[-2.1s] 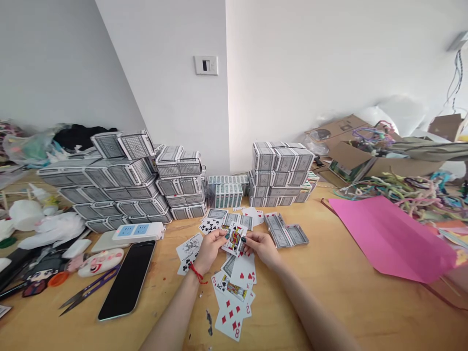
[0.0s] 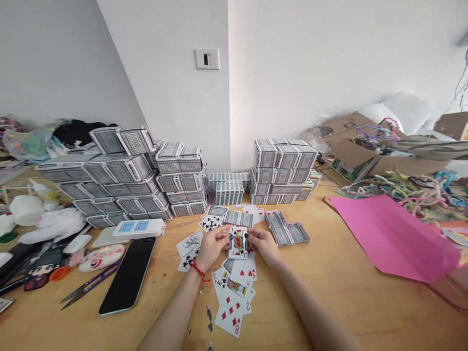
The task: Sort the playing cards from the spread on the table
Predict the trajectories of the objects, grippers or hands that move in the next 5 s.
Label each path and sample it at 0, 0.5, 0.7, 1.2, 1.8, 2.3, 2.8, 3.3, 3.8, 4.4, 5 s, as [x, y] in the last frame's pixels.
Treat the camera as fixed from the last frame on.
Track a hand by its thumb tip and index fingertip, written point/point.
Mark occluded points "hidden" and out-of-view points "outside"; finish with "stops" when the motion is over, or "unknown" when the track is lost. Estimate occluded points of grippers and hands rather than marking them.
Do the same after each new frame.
jack face playing card: [238, 242] [239, 242] [239, 242] [239, 242] [239, 241] [239, 244] [238, 246] [241, 246] [239, 246] [241, 253] [239, 248]
left hand: [232, 238]/[233, 226] [233, 238]/[233, 224] [233, 239]/[233, 224] [233, 239]/[233, 224] [233, 239]/[234, 225] [232, 237]/[234, 226] [231, 238]/[232, 236] [233, 238]/[232, 238] [231, 237]/[234, 237] [233, 240]/[238, 244] [241, 237]/[239, 238]
right hand: [246, 236]/[243, 232] [247, 235]/[241, 230] [247, 235]/[241, 229] [247, 236]/[241, 229] [247, 236]/[241, 229] [247, 238]/[241, 231] [246, 237]/[244, 238] [246, 238]/[247, 236] [244, 238]/[244, 236] [243, 236]/[242, 240] [243, 235]/[243, 245]

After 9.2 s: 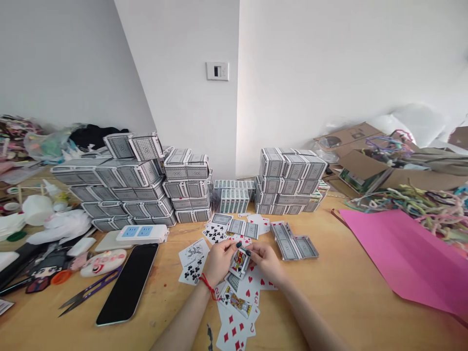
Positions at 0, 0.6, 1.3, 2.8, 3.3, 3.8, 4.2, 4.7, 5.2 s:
jack face playing card: [240, 261] [246, 252] [245, 259] [245, 252] [238, 255] [241, 254] stops
right hand: [246, 251]/[243, 256] [253, 243]/[250, 245] [249, 248]/[247, 250] [253, 243]/[253, 244] [247, 248]/[248, 250] [250, 247]/[251, 248] [249, 248]/[243, 246] stops

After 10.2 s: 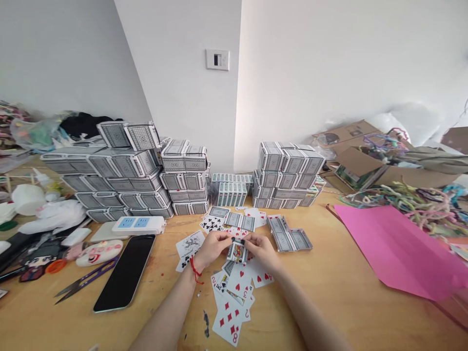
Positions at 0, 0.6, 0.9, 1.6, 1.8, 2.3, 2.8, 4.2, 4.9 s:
jack face playing card: [238, 252] [238, 253] [240, 253] [237, 252] [238, 252] [240, 255] [241, 249] [241, 246] [234, 239]
left hand: [235, 242]/[239, 245] [235, 245]/[235, 248] [235, 242]/[237, 248] [236, 242]/[233, 246] [236, 241]/[233, 247] [238, 245]/[238, 251] [235, 238]/[238, 244] [234, 239]/[238, 232] [227, 235]/[231, 224]
right hand: [243, 241]/[243, 245] [241, 243]/[242, 246] [244, 242]/[244, 245] [242, 241]/[243, 246] [243, 241]/[245, 246] [243, 244]/[244, 248] [247, 237]/[249, 242] [247, 238]/[236, 240] [238, 243]/[235, 235]

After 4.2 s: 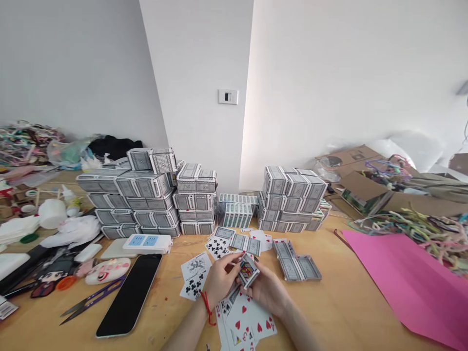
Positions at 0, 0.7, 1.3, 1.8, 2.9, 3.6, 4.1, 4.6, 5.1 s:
jack face playing card: [248, 271] [240, 263] [237, 258] [244, 264] [244, 275] [243, 266] [234, 251] [244, 263] [239, 265]
red number playing card: hidden hidden hidden hidden hidden hidden [247, 264] [252, 263] [255, 258]
left hand: [240, 263]/[245, 256] [234, 258]/[237, 247] [229, 256]/[229, 252] [242, 268]/[245, 251] [240, 263]/[242, 265] [233, 257]/[233, 259] [229, 255]/[229, 249] [245, 277]/[244, 271] [244, 274]/[245, 252]
right hand: [254, 263]/[243, 264] [245, 268]/[241, 259] [245, 267]/[242, 263] [250, 263]/[248, 257] unknown

